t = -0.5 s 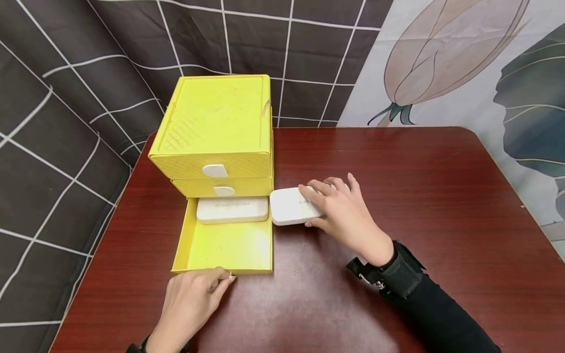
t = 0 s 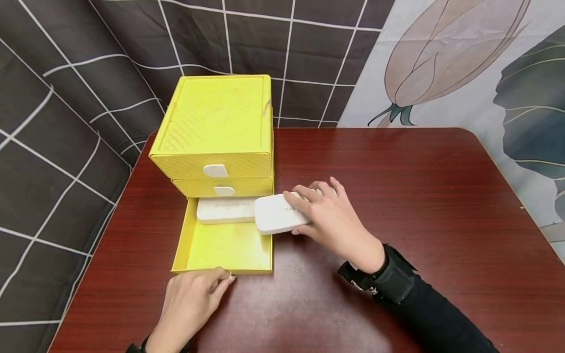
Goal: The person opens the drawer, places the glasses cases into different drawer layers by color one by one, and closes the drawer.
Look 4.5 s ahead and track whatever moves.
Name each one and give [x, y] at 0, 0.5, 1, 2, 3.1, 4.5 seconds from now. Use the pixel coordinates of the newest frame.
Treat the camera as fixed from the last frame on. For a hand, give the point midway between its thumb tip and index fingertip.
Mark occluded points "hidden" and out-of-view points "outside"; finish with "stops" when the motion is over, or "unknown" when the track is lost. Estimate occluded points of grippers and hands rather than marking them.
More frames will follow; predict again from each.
white glasses case: [289, 212] [263, 221] [243, 230] [216, 240] [227, 241] [231, 241]
right hand: [293, 214] [268, 222] [245, 231] [217, 243] [225, 246] [251, 225]

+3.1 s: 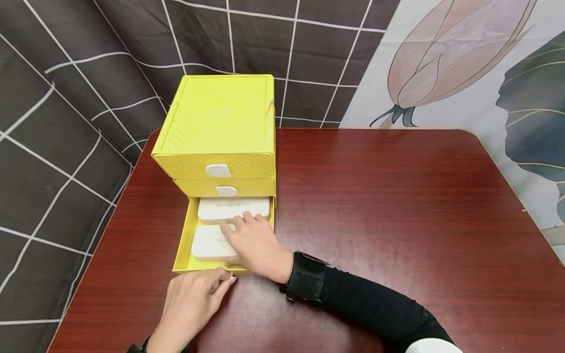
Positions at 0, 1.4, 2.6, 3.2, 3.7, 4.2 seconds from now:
white glasses case: [229, 241] [233, 242] [234, 224] [235, 215] [237, 207] [238, 202]
yellow drawer: [227, 240] [228, 239] [228, 226] [229, 221] [231, 216] [232, 211]
left hand: [231, 286] [237, 281] [235, 257] [235, 246] [235, 237] [239, 227]
right hand: [227, 246] [254, 226] [295, 229] [297, 229] stops

